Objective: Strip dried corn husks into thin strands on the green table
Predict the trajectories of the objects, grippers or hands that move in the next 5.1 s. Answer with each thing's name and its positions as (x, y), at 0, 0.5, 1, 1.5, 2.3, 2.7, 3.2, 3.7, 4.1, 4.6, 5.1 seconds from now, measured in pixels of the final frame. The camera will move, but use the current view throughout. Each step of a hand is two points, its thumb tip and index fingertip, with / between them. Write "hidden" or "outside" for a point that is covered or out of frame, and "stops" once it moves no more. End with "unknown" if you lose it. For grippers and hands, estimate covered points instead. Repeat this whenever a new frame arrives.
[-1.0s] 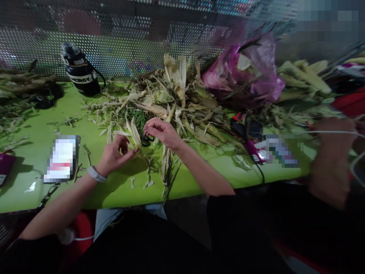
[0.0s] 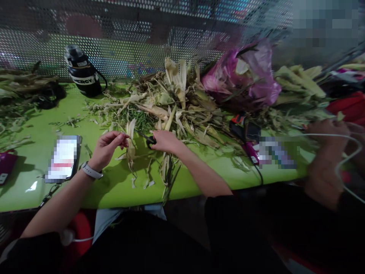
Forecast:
black-handled scissors: (150, 141) (164, 133) (153, 146) (145, 150) (149, 149) (154, 152) (149, 157) (146, 157) (145, 157) (148, 145) (187, 102)
pale corn husk with long leaves: (131, 142) (129, 143) (129, 143) (130, 142) (129, 143) (131, 146) (131, 145) (130, 145) (130, 146) (135, 148) (135, 148)
left hand: (123, 137)/(127, 138) (121, 136)/(124, 137) (122, 136)/(125, 138) (126, 139)/(129, 140) (117, 131)/(120, 135) (122, 149)/(118, 142) (125, 164)/(124, 165) (125, 162)/(123, 164) (126, 160)/(124, 163) (126, 151)/(123, 153) (169, 128)/(174, 120)
right hand: (153, 146)/(154, 141) (167, 138)/(164, 132) (162, 154)/(161, 145) (154, 158)/(153, 149) (156, 154)/(158, 149) (160, 158)/(163, 152) (158, 163)/(161, 155) (157, 160)/(157, 154) (154, 160)/(156, 154) (155, 148)/(158, 145) (181, 105)/(185, 107)

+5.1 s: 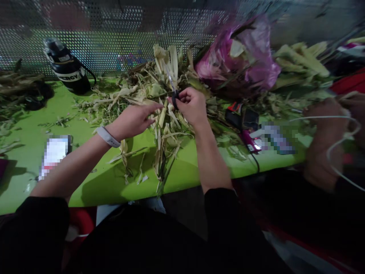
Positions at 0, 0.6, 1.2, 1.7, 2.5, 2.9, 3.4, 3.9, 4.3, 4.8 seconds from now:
black-handled scissors: (173, 93) (152, 123) (145, 128) (133, 136) (126, 142) (126, 142) hidden hidden hidden hidden
pale corn husk with long leaves: (124, 148) (120, 138) (101, 110) (118, 104) (127, 122) (123, 134) (116, 148) (111, 147) (117, 145) (116, 142)
left hand: (156, 122)/(162, 114) (127, 156)/(113, 161) (90, 123)/(92, 130) (108, 126)/(111, 128) (111, 136)/(116, 131) (99, 117)/(96, 115) (121, 138)/(125, 141) (117, 135)/(120, 139) (120, 136)/(125, 136) (116, 132)/(116, 139)
right hand: (168, 97)/(174, 99) (153, 127)/(158, 125) (148, 132)/(152, 131) (142, 142)/(144, 133) (135, 138)/(132, 136) (130, 132)/(133, 133) (125, 142)/(126, 147) (125, 147)/(125, 149) (129, 143)/(127, 143) (127, 142)/(129, 144)

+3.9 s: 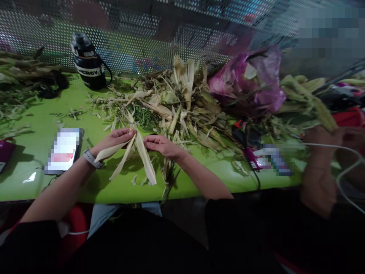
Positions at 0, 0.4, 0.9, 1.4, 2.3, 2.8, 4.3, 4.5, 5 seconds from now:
pale corn husk with long leaves: (136, 145) (138, 143) (138, 140) (140, 144) (138, 140) (136, 131) (134, 150) stops
left hand: (136, 133)/(136, 138) (137, 135)/(140, 136) (134, 130)/(131, 137) (139, 139)/(132, 145) (136, 134)/(129, 139) (128, 126)/(127, 129) (138, 139)/(139, 134) (136, 133)/(135, 134) (137, 136)/(136, 138)
right hand: (142, 146)/(141, 149) (143, 143)/(142, 143) (142, 142)/(142, 144) (143, 140)/(142, 142) (145, 147)/(141, 144) (148, 136)/(143, 132) (143, 145)/(138, 139) (143, 150)/(137, 138) (144, 151)/(137, 142)

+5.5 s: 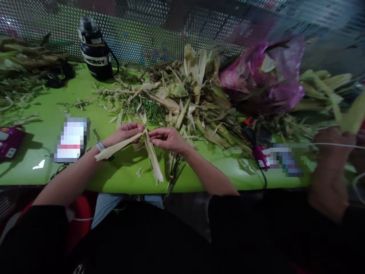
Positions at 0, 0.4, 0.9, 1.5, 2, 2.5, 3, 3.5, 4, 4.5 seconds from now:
pale corn husk with long leaves: (144, 142) (145, 142) (145, 139) (147, 134) (144, 129) (150, 115) (153, 106) (147, 115) (142, 134) (142, 138)
left hand: (143, 129)/(143, 132) (144, 130)/(144, 132) (145, 127)/(144, 129) (143, 133)/(144, 134) (146, 131)/(146, 127) (133, 117)/(127, 111) (124, 112)/(127, 114) (131, 117)/(128, 119) (140, 119)/(141, 123) (142, 125)/(140, 129)
right hand: (151, 143)/(144, 138) (151, 143)/(145, 138) (150, 142)/(148, 135) (152, 131)/(149, 138) (152, 134)/(151, 133) (162, 115)/(159, 116) (157, 102)/(154, 107) (149, 116)/(147, 122) (143, 128)/(145, 129) (144, 135)/(144, 130)

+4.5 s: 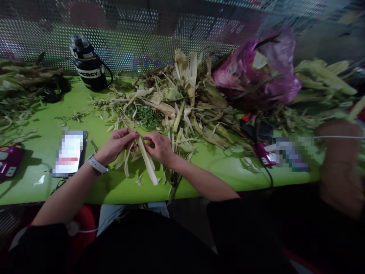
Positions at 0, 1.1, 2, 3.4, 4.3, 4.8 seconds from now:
pale corn husk with long leaves: (139, 147) (133, 154) (140, 148) (135, 150) (134, 155) (134, 152)
left hand: (138, 134)/(136, 138) (134, 140)/(137, 140) (136, 139)/(140, 132) (139, 143)/(138, 140) (141, 146)/(136, 152) (140, 138)/(137, 146)
right hand: (141, 143)/(141, 139) (146, 149)/(141, 153) (141, 146)/(137, 139) (140, 145)/(142, 148) (136, 153)/(145, 150) (138, 145)/(144, 148)

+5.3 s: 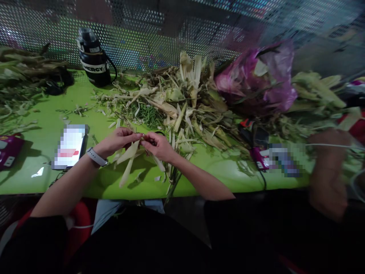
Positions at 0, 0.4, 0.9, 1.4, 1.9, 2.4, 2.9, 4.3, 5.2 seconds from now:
pale corn husk with long leaves: (135, 149) (145, 147) (151, 141) (150, 136) (150, 137) (146, 136) (155, 137) (141, 131) (140, 155)
left hand: (144, 136)/(134, 146) (144, 139)/(137, 146) (148, 134)/(145, 142) (148, 136)/(146, 144) (148, 136)/(146, 146) (142, 130)/(142, 135) (138, 131)/(132, 129) (141, 134)/(138, 130) (141, 151)/(140, 153)
right hand: (140, 143)/(143, 144) (148, 142)/(147, 141) (149, 134)/(154, 135) (150, 130)/(150, 131) (150, 128)/(148, 133) (146, 132)/(151, 138) (150, 139)/(152, 143) (172, 113)/(159, 113) (153, 142)/(152, 135)

